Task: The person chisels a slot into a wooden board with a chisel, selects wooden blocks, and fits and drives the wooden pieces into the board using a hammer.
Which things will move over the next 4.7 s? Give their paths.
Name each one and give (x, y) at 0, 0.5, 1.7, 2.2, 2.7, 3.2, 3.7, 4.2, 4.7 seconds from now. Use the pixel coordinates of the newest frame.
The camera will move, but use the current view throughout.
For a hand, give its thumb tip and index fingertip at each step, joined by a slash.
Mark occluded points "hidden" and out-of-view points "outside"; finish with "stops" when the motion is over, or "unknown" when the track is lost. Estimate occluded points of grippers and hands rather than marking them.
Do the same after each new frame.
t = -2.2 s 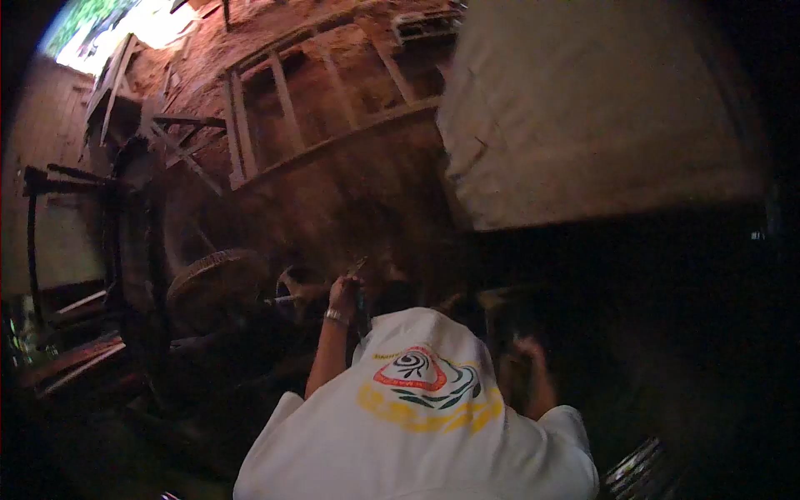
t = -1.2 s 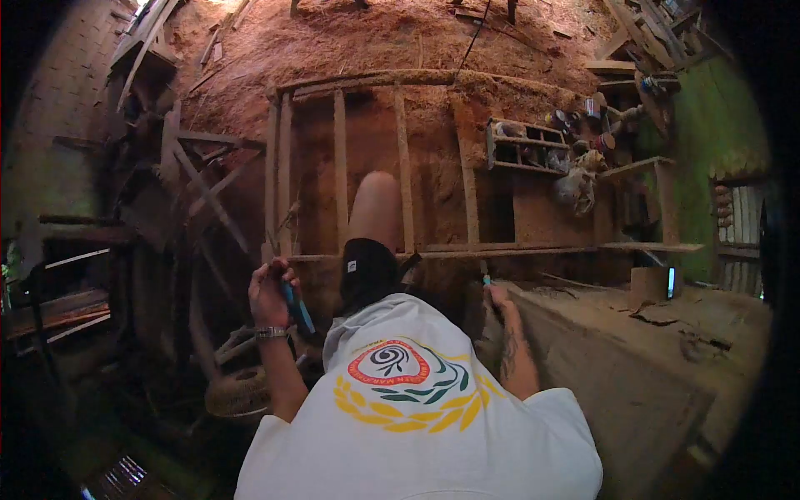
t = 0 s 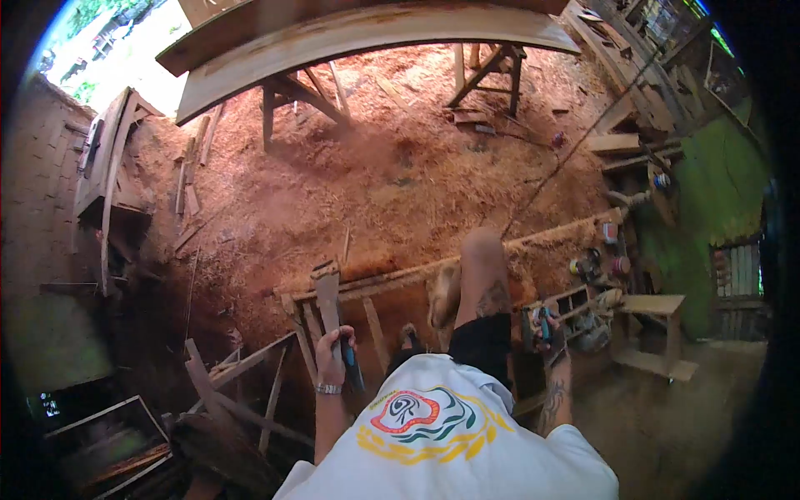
hand saw blade: (329, 304) (307, 192) outside (531, 16) (524, 27) (534, 21) stops
wide blue-handled chisel: (544, 324) (475, 179) (508, 125) (515, 120) (581, 137) (616, 87) (597, 31) (584, 30) (583, 2)
narrow blue-handled chisel: (348, 355) (329, 198) outside (508, 10) (492, 9) (528, 7) (541, 1) stops
square metal scraper plate: hidden hidden hidden hidden hidden hidden hidden (585, 23) (560, 16)
left hand: (335, 332)/(351, 333) (307, 203)/(318, 203) outside/(474, 6) (513, 18)/(513, 24) (502, 21)/(491, 20) (526, 16)/(523, 13) (568, 13)/(564, 10) (586, 10)/(584, 11) (563, 13)/(559, 15)
right hand: (547, 318)/(537, 323) (479, 170)/(471, 180) (520, 121)/(511, 120) (526, 116)/(519, 113) (590, 133)/(583, 132) (618, 82)/(615, 85) (598, 28)/(597, 30) (582, 27)/(582, 27) (588, 3)/(589, 6)

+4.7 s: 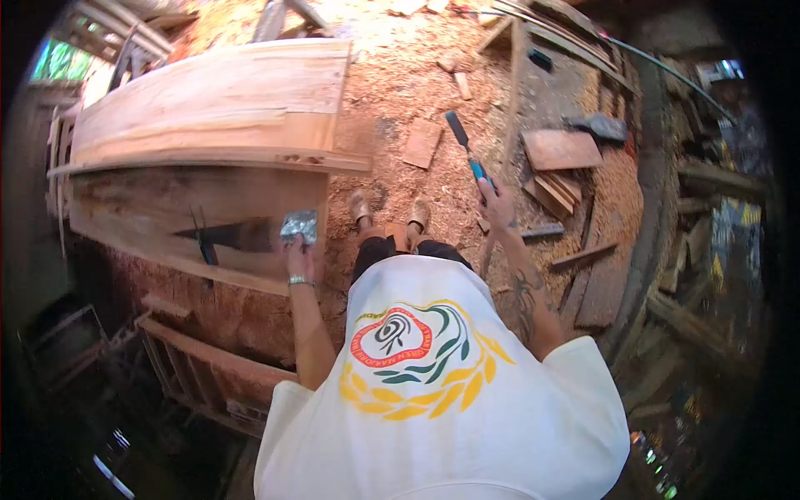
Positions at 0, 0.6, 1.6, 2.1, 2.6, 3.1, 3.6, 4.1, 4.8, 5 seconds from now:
wide blue-handled chisel: (472, 162) (398, 114) (271, 122) stops
narrow blue-handled chisel: (204, 240) (204, 240) (154, 197) (300, 110) (232, 132) (242, 165) (219, 160) (240, 157) (288, 142) (240, 165)
square metal scraper plate: (299, 227) (284, 200) stops
long slotted wooden board: (200, 161) (200, 161) (200, 161) (200, 161) (226, 156) (255, 147) (265, 147) (172, 160) (191, 166) (199, 157)
left hand: (296, 233)/(291, 229) (208, 217)/(202, 215) (140, 211)/(144, 209) (274, 162)/(283, 155) (202, 153)/(190, 160) (208, 140)/(180, 150) (215, 138)/(188, 148) (210, 146)/(187, 143) (216, 139)/(197, 137) (214, 143)/(194, 143)
right hand: (482, 179)/(479, 188) (408, 130)/(411, 132) (357, 99)/(355, 98) (343, 110)/(315, 93) (258, 125)/(277, 122) (261, 180)/(269, 161) (239, 155)/(253, 149) (244, 169)/(262, 164) (276, 166)/(294, 163) (245, 168)/(268, 163)

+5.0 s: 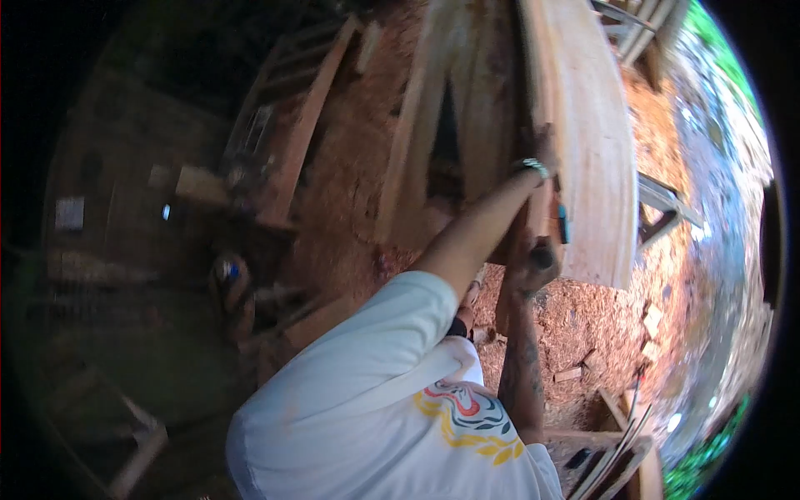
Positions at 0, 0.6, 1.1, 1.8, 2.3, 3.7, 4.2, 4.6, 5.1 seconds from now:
narrow blue-handled chisel: (539, 257) (547, 256) (556, 281) (574, 306) (553, 281) (540, 275) (564, 281) (561, 295) (562, 289)
long slotted wooden board: (531, 119) (558, 101) (550, 161) (534, 207) (534, 212) (536, 228) (542, 226) stops
left hand: (550, 153)/(552, 128) (555, 130)/(531, 118) (557, 142)/(551, 121) (549, 146)/(551, 133) (548, 146)/(552, 134) (550, 147)/(554, 132) (550, 147)/(551, 131) (548, 141)/(550, 129) (551, 152)/(553, 136)
right hand: (530, 227)/(529, 249) (531, 221)/(529, 245) (554, 244)/(549, 269) (573, 276)/(569, 292) (544, 258)/(546, 271) (538, 252)/(537, 266) (556, 273)/(560, 279) (545, 256)/(539, 273) (545, 272)/(551, 292)

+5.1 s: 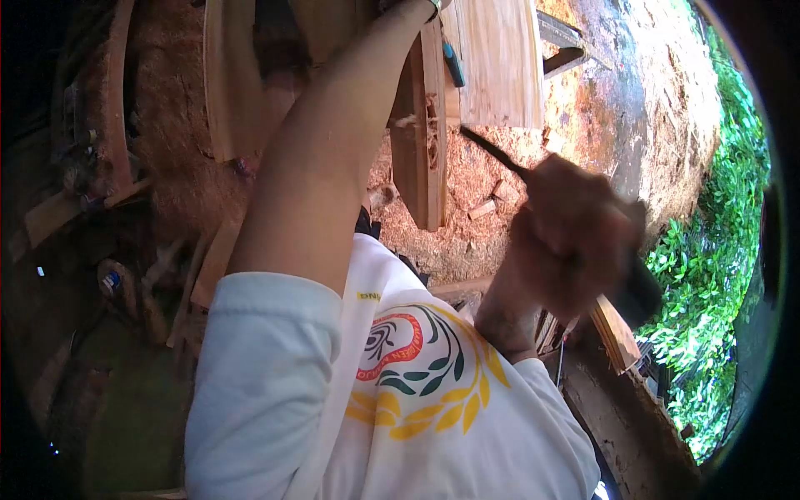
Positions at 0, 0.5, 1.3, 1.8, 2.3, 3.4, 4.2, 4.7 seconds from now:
narrow blue-handled chisel: (569, 212) (482, 174) (463, 224) (475, 227) (485, 206) (451, 212) (459, 236) (441, 203)
long slotted wooden board: (421, 75) (417, 65) (416, 53) (417, 36) outside outside outside outside
right hand: (530, 183)/(545, 215) (460, 146)/(468, 169) (438, 228)/(448, 226) (472, 219)/(462, 214) (475, 249)/(491, 232) (442, 232)/(444, 251) (452, 253)/(459, 277) (433, 217)/(439, 238)

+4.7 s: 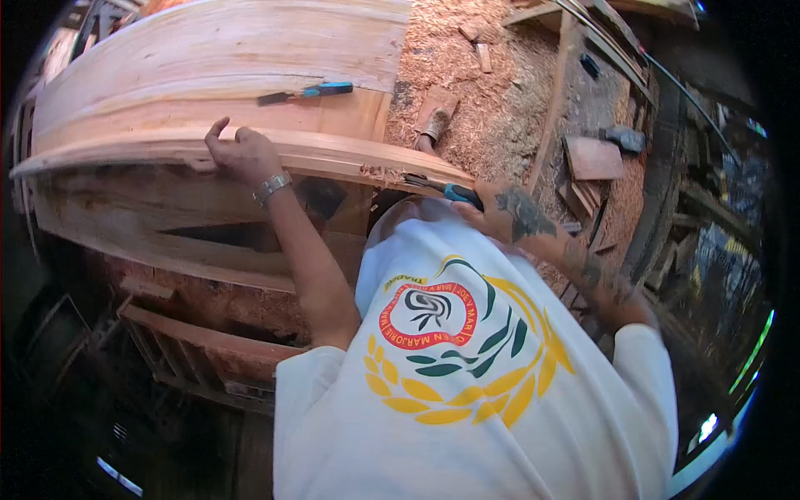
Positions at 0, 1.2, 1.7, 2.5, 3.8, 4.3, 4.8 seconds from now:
narrow blue-handled chisel: (454, 191) (453, 189) (452, 194) (449, 198) (504, 147) (508, 146) (488, 129)
long slotted wooden board: (219, 150) (215, 152) (217, 149) (215, 148) (143, 158) (138, 153) (146, 152)
left hand: (241, 131)/(232, 121) (228, 139)/(220, 127) (235, 136)/(227, 124) (238, 134)/(226, 123) (406, 177)/(396, 178) (407, 179)/(401, 179) (417, 165)/(416, 164)
right hand: (461, 210)/(481, 203) (458, 211)/(476, 195) (458, 210)/(485, 200) (456, 212)/(468, 216) (511, 164)/(504, 161) (513, 161)/(510, 173) (496, 145)/(492, 142)

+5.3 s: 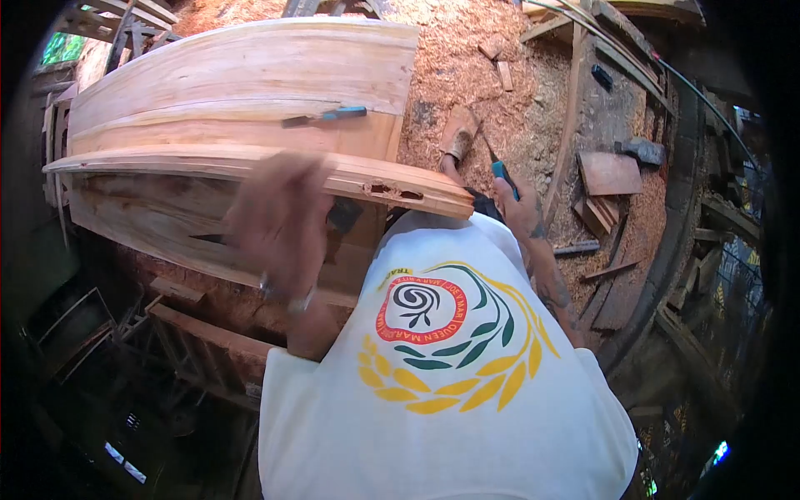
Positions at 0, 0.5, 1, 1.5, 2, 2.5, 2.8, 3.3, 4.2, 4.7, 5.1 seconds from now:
narrow blue-handled chisel: (498, 169) (480, 206) (468, 207) (483, 200) (440, 136) (428, 139) (431, 117) (436, 70) (465, 62) (464, 35) outside
long slotted wooden board: (231, 164) (231, 164) (231, 164) (231, 164) (195, 169) (234, 161) (240, 144) (240, 109) (216, 112) (220, 125) (239, 114)
left hand: (313, 174)/(295, 147) outside outside (219, 449)/(142, 401) (265, 157)/(232, 187) (267, 147)/(226, 174) (274, 124)/(227, 148) (278, 86)/(233, 118) (276, 77)/(231, 108) (272, 87)/(237, 118) (312, 85)/(284, 125)
right hand: (496, 183)/(497, 192) (503, 224)/(496, 197) (497, 218)/(483, 196) (514, 210)/(511, 186) (435, 160)/(440, 168) (425, 156)/(433, 161) (428, 132)/(436, 138) (431, 84)/(446, 94) (459, 76)/(468, 79) (462, 46)/(467, 50) outside

